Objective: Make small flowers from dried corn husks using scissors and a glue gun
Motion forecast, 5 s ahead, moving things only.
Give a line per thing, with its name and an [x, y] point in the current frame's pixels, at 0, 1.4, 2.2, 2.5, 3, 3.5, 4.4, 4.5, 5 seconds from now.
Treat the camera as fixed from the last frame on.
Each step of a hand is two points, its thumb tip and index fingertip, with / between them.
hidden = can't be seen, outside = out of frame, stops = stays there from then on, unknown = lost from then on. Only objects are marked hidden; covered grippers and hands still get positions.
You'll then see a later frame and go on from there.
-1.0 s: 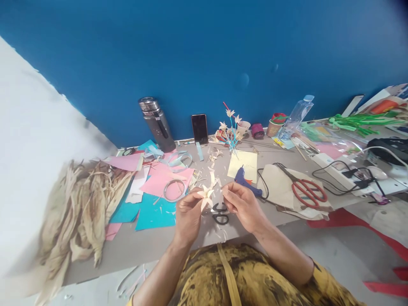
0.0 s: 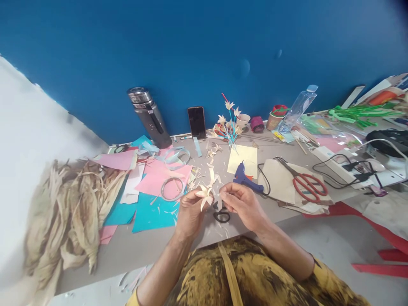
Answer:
small corn husk flower: [206, 196] [215, 200] [211, 198] [212, 193] [213, 194] [200, 191] [214, 196] [215, 197] [218, 197]
left hand: [213, 199]/[208, 203] [222, 200]/[215, 204] [219, 199]/[216, 203] [220, 198]/[216, 201] [219, 200]/[214, 202] [206, 194]/[201, 200] [221, 202]/[218, 208] [224, 205]/[221, 209] [226, 207]/[223, 210]
right hand: [221, 192]/[223, 199] [224, 196]/[220, 199] [228, 196]/[226, 199] [226, 196]/[225, 198] [224, 200]/[223, 197] [225, 200]/[219, 203] [234, 198]/[225, 199] [235, 199]/[226, 200] [238, 196]/[232, 195]

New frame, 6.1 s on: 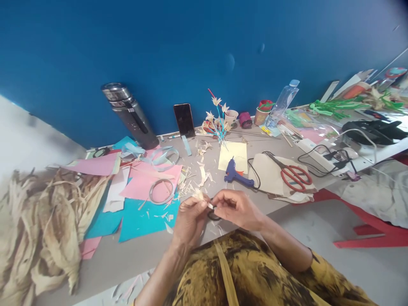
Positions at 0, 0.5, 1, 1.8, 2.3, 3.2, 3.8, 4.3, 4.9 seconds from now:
small corn husk flower: [200, 196] [189, 198] [203, 200] [219, 195] [218, 196] [212, 194] [217, 200] [221, 207] [223, 207]
blue hot glue gun: [235, 174] [232, 173] [264, 182] [269, 192] [269, 193] [265, 182] [239, 171] stops
left hand: [207, 203]/[204, 205] [193, 205]/[193, 211] [213, 203]/[209, 205] [227, 200]/[223, 199] [227, 199]/[223, 199] [221, 198]/[219, 200] [219, 199]/[223, 203] [226, 207]/[225, 211] [226, 206]/[228, 210]
right hand: [213, 211]/[214, 211] [234, 180]/[235, 173] [259, 206]/[252, 193] [286, 215]/[265, 209] [283, 218]/[270, 208] [261, 202]/[252, 187] [233, 195]/[235, 185] [233, 207]/[231, 210] [230, 213]/[232, 211]

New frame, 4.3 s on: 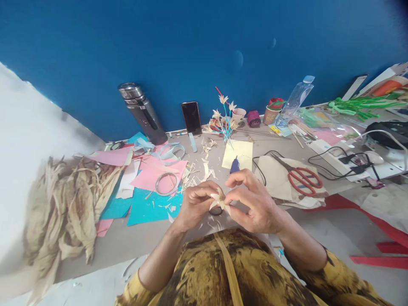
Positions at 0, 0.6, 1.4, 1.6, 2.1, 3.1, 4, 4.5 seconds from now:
small corn husk flower: [217, 201] [220, 202] [222, 203] [223, 204] [222, 203] [222, 207] [225, 203] [225, 210]
left hand: [222, 202]/[222, 205] [223, 201]/[224, 205] [226, 210]/[222, 207] [229, 211]/[225, 209] [224, 213]/[224, 205] [228, 214]/[222, 211] [223, 206]/[224, 204] [225, 214]/[226, 213]
right hand: [229, 203]/[227, 205] [226, 207]/[227, 205] [229, 205]/[228, 207] [230, 203]/[229, 206] [228, 209]/[229, 207] [222, 211]/[225, 209] [225, 203]/[227, 202] [225, 212]/[227, 213]

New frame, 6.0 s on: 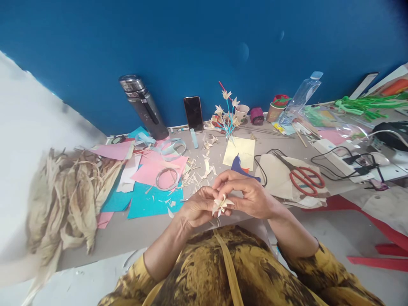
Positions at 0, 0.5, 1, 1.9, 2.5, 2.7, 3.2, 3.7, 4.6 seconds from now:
small corn husk flower: [222, 204] [222, 207] [214, 198] [218, 202] [215, 208] [216, 209] [218, 210] [223, 204] [224, 215]
left hand: [222, 210]/[222, 206] [221, 209]/[224, 201] [215, 203]/[212, 200] [220, 204]/[216, 204] [217, 211]/[214, 208] [218, 214]/[216, 212] [220, 216]/[218, 215] [223, 212]/[222, 209] [226, 222]/[221, 216]
right hand: [221, 204]/[219, 205] [221, 207]/[220, 208] [216, 198]/[214, 190] [224, 203]/[222, 205] [221, 207]/[217, 210] [221, 208]/[217, 212] [221, 210]/[221, 198] [224, 207]/[229, 188] [224, 216]/[226, 200]

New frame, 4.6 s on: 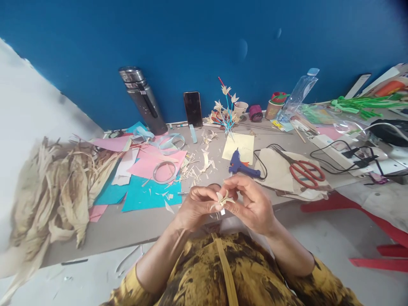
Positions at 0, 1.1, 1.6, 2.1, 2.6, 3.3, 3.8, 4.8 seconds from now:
small corn husk flower: [223, 201] [219, 206] [217, 205] [215, 209] [219, 205] [220, 199] [216, 186] [218, 178]
left hand: [225, 208]/[221, 203] [221, 214]/[217, 209] [218, 211]/[214, 205] [219, 210]/[214, 208] [221, 214]/[216, 208] [222, 208]/[219, 203] [217, 193]/[215, 193] [210, 177]/[209, 180]
right hand: [223, 203]/[225, 186] [218, 202]/[218, 187] [227, 199]/[227, 185] [225, 206]/[221, 199] [222, 204]/[223, 191] [222, 199]/[223, 185] [223, 192]/[228, 178] [229, 176]/[231, 171]

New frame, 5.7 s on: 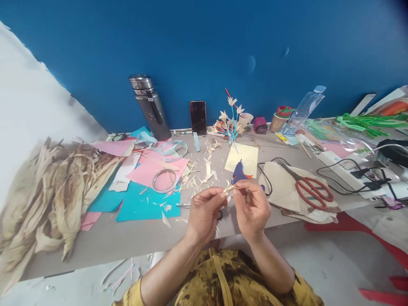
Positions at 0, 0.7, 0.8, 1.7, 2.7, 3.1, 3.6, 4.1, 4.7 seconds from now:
small corn husk flower: [228, 190] [225, 192] [222, 194] [207, 186] [202, 185] [192, 183] [204, 194] [203, 194] [209, 178]
left hand: [228, 194]/[225, 195] [224, 194]/[220, 197] [221, 194]/[216, 193] [212, 193]/[210, 190] [205, 185]/[201, 187] [200, 184]/[197, 189] [204, 194]/[203, 195] [208, 199]/[209, 198] [210, 185]/[210, 188]
right hand: [237, 190]/[238, 189] [233, 195]/[233, 192] [231, 197]/[232, 195] [222, 191]/[221, 190] [230, 186]/[229, 186] [225, 186]/[225, 186] [227, 189]/[228, 190] [229, 193]/[229, 190] [221, 191]/[221, 188]

